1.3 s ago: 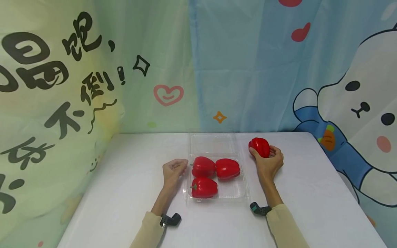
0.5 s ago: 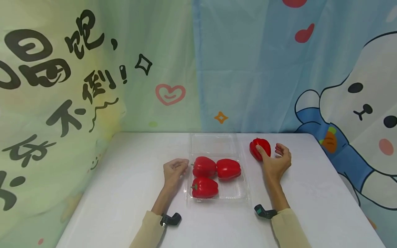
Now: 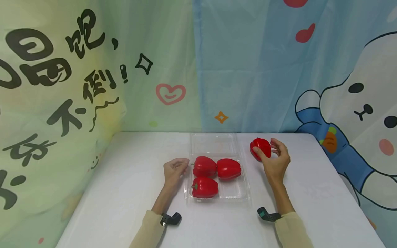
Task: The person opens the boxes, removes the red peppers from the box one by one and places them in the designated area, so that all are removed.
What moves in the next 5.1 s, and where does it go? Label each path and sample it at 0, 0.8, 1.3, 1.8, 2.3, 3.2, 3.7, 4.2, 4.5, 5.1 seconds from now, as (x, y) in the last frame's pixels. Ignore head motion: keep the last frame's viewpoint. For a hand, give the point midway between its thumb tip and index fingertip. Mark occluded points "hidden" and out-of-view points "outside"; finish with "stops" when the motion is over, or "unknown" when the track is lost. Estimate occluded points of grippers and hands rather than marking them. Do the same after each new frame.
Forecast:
right hand: (267, 142) (255, 148) (247, 152) (241, 157) (237, 160) (233, 164) (232, 165) (232, 166) stops

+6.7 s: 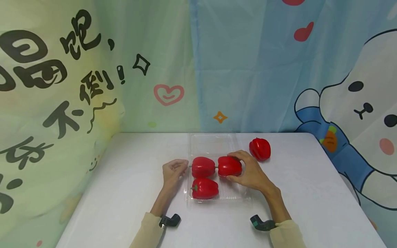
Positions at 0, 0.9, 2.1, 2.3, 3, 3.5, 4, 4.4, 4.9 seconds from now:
red bell pepper: (230, 166) (230, 164) (233, 163) (233, 163) (233, 162) (234, 162) (236, 161) (237, 160) (241, 159)
right hand: (232, 166) (233, 164) (235, 162) (235, 162) (235, 161) (236, 161) (238, 160) (240, 159) (244, 158)

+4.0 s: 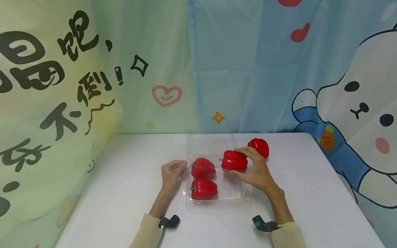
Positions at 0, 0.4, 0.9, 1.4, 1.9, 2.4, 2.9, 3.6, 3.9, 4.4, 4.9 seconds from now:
red bell pepper: (234, 161) (236, 161) (240, 160) (243, 159) (248, 158) (254, 156) (259, 155) (266, 154) (269, 153) (273, 152) (277, 151)
right hand: (237, 161) (238, 160) (242, 158) (246, 157) (251, 155) (257, 154) (262, 152) (268, 150) (271, 150) (276, 149) (279, 148)

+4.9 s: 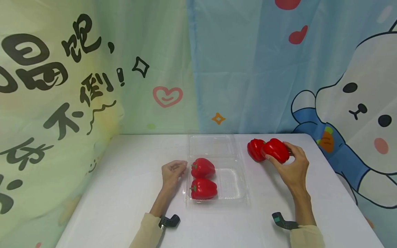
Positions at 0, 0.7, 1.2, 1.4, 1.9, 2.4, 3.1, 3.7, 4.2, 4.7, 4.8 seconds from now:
red bell pepper: (276, 151) (280, 151) (282, 151) (282, 151) (283, 152) (283, 152) (284, 153) (282, 153) stops
right hand: (278, 148) (283, 148) (287, 147) stops

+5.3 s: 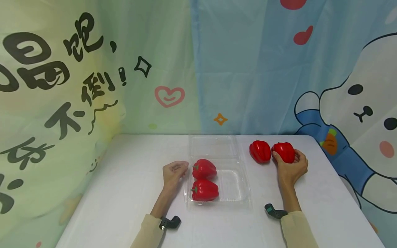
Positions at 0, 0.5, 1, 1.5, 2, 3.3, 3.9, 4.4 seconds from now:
right hand: (289, 149) (289, 148) (290, 148) (293, 148) (290, 147) (262, 152) (255, 154) (248, 157)

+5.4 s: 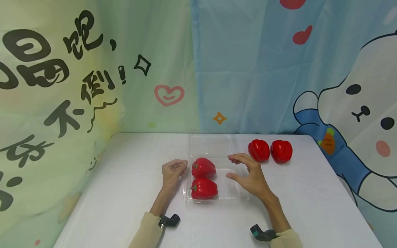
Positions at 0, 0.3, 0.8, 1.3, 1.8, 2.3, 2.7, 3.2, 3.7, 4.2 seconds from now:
right hand: (232, 165) (228, 167) (224, 170) (218, 175) (214, 180) (212, 183) (209, 184) stops

